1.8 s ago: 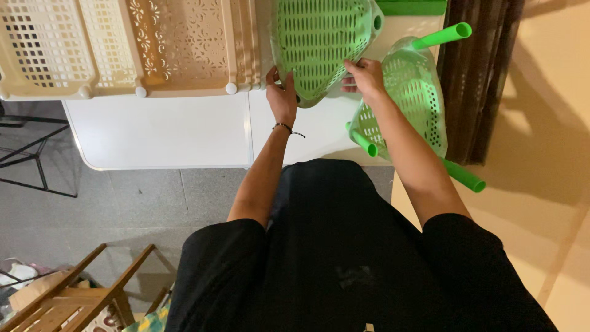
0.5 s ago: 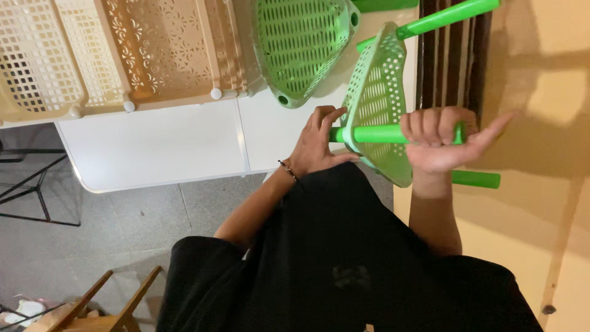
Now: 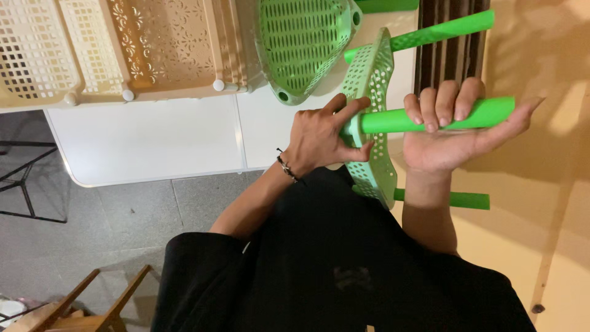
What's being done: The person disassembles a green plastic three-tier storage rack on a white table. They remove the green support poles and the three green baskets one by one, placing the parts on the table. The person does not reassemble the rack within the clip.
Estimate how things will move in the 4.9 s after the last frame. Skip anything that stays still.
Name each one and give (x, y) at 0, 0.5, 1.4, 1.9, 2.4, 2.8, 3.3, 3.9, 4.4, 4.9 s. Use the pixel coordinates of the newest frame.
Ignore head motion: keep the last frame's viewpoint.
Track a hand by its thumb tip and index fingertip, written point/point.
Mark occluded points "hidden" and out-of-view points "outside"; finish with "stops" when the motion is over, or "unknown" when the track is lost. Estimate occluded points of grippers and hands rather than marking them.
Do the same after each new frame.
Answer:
green triangular basket with feet: (372, 115) (353, 121) (338, 103) (335, 108) (334, 102) (337, 107) (334, 118) (325, 90) stops
green support pole: (435, 116) (414, 87) (375, 48) (362, 42) (365, 42) (386, 35) (471, 4) outside (383, 26) (382, 23)
green support pole: (441, 31) (404, 14) outside outside outside outside (353, 1) outside outside outside
green support pole: (452, 199) (453, 177) (453, 138) (458, 144) (450, 131) (456, 144) (415, 162) (457, 121) (444, 135) (440, 133)
short green leg tube: (351, 56) (319, 59) hidden hidden hidden hidden hidden hidden hidden hidden
left hand: (374, 143)/(367, 99) (358, 132)/(343, 93) (335, 105)/(310, 75) (330, 105)/(306, 79) (329, 102)/(306, 77) (334, 109)/(309, 81) (317, 113)/(297, 89) (300, 109)/(275, 84) (299, 124)/(276, 98) (304, 122)/(280, 98)
right hand: (550, 106)/(463, 125) (503, 50)/(443, 85) outside/(409, 32) outside/(397, 27) outside/(398, 25) outside/(437, 13) outside outside (403, 19)/(398, 26) (371, 38)/(382, 30)

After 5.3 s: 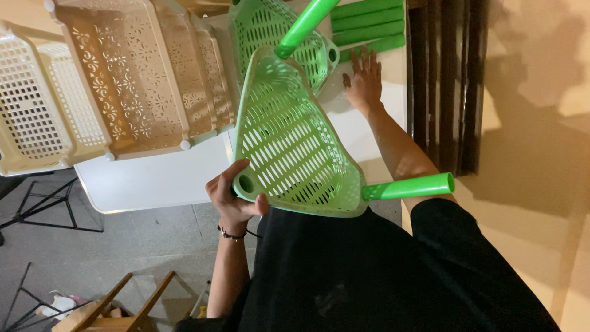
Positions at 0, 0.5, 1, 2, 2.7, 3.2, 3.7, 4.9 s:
green triangular basket with feet: (291, 140) (288, 141) (287, 130) (346, 144) (327, 198) (324, 181) (332, 143) (304, 139)
green support pole: (304, 26) (296, 27) (267, 22) (359, 14) (315, 109) (361, 146) (387, 191) (365, 158)
green support pole: (408, 187) (406, 183) (415, 162) (492, 156) (450, 178) (417, 123) (381, 61) (355, 59)
left hand: (263, 189)/(244, 162) (262, 190)/(241, 164) (268, 186)/(239, 159) (257, 162)/(219, 115) (278, 182)/(260, 121) (316, 194)/(287, 139) (343, 221)/(320, 164) (324, 199)/(299, 157)
right hand: (344, 76)/(354, 51) (345, 72)/(356, 43) (449, 77)/(441, 65) (554, 182)/(489, 158) (524, 134)/(485, 114) (475, 165)/(437, 131) (445, 179)/(403, 193) (424, 121)/(393, 146)

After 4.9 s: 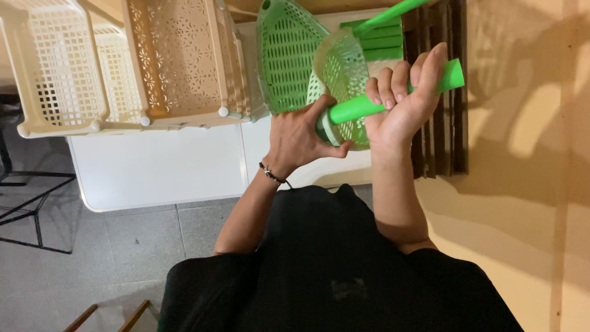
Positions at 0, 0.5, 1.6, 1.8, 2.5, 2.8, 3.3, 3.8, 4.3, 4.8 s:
green triangular basket with feet: (341, 88) (337, 86) (322, 97) (316, 107) (313, 107) (314, 106) (314, 108) (323, 105) (355, 124) (331, 166)
green support pole: (396, 94) (397, 88) (462, 56) (434, 64) (365, 79) (361, 77) (364, 74) (376, 62) stops
green support pole: (392, 14) (386, 13) (345, 15) (346, 17) (343, 16) (342, 16) (341, 18) (346, 14) (455, 40) (384, 128)
left hand: (354, 144)/(335, 105) (350, 145)/(329, 103) (300, 153)/(272, 117) (293, 162)/(265, 128) (290, 167)/(259, 136) (291, 165)/(260, 136) (291, 167)/(261, 136) (316, 194)/(293, 155) (300, 167)/(268, 123) (332, 171)/(315, 122)
right hand: (449, 48)/(420, 81) (451, 43)/(419, 80) (508, 44)/(502, 26) (468, 52)/(471, 48) (379, 72)/(386, 81) (365, 75)/(374, 82) (371, 74)/(378, 81) (356, 85)/(356, 78) (377, 77)/(378, 63) (336, 126)/(330, 94)

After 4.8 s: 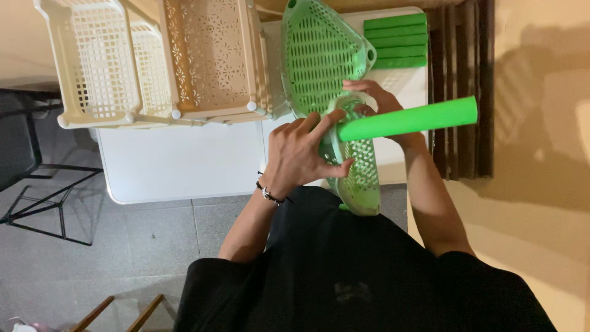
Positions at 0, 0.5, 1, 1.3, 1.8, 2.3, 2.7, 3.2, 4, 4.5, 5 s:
green triangular basket with feet: (354, 157) (351, 155) (350, 153) (357, 154) (357, 141) (353, 134) (348, 135) (348, 141) (332, 139) (330, 133) (334, 126)
green support pole: (407, 120) (389, 115) (391, 118) (394, 115) (394, 105) (393, 96) (390, 96) (390, 101) (428, 64) (412, 65) (387, 83)
short green leg tube: (345, 207) (344, 204) hidden hidden hidden (346, 186) (342, 188) (339, 195) hidden hidden hidden
left hand: (356, 159)/(341, 111) (352, 154)/(333, 109) (355, 158)/(334, 111) (357, 153)/(336, 111) (355, 146)/(336, 102) (352, 141)/(334, 97) (352, 141)/(333, 98) (345, 144)/(328, 102) (328, 143)/(307, 106) (318, 140)/(288, 104) (309, 144)/(277, 112)
right hand: (358, 120)/(354, 89) (398, 126)/(414, 83) (396, 99)/(424, 112) (406, 90)/(425, 102) (409, 80)/(432, 92) (406, 79)/(426, 89) (403, 75)/(420, 85) (404, 75)/(423, 90) (450, 59)/(478, 55) (419, 79)/(426, 55) (389, 90)/(392, 78)

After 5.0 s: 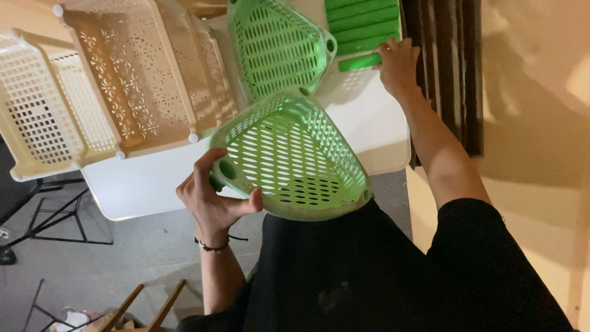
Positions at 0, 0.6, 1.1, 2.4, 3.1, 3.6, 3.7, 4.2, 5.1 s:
green triangular basket with feet: (290, 157) (287, 144) (287, 145) (322, 122) (353, 87) (340, 111) (334, 120) (309, 202) (299, 186)
short green leg tube: hidden hidden hidden hidden hidden (366, 160) (351, 171) (298, 168) (297, 153)
left hand: (263, 183)/(222, 152) (259, 179)/(213, 150) (259, 181)/(215, 150) (238, 189)/(199, 163) (246, 204)/(192, 172) (361, 204)/(316, 141) (344, 195)/(307, 148) (259, 161)/(266, 142) (287, 155)/(272, 123)
right hand: (374, 67)/(377, 52) (348, 94)/(353, 74) (352, 94)/(355, 77) (460, 124)/(440, 110) (454, 95)/(436, 103) (370, 137)/(393, 160) (343, 149)/(374, 172) (288, 144)/(308, 147) (288, 136)/(311, 136)

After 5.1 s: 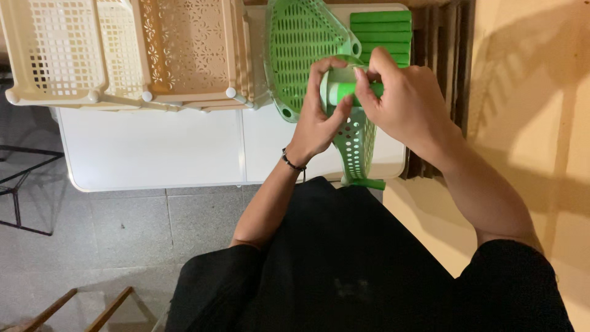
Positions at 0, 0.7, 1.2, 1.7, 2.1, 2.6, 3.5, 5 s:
green triangular basket with feet: (352, 124) (354, 128) (353, 126) (338, 116) (332, 115) (335, 110) (310, 100) (332, 105)
short green leg tube: (360, 91) (360, 97) (361, 89) (351, 87) (353, 90) (439, 66) (363, 84) hidden
left hand: (349, 93)/(340, 66) (327, 79)/(337, 81) (374, 119)/(333, 62) (357, 111)/(343, 85) (356, 111)/(337, 82) (349, 122)/(328, 92) (316, 118)/(292, 98) (337, 168)/(322, 142)
right hand: (356, 74)/(375, 77) (357, 81)/(375, 86) (363, 64)/(380, 75) (351, 67)/(367, 76) (360, 69)/(375, 79) (431, 76)/(432, 62) (357, 89)/(362, 78) (387, 77)/(364, 81)

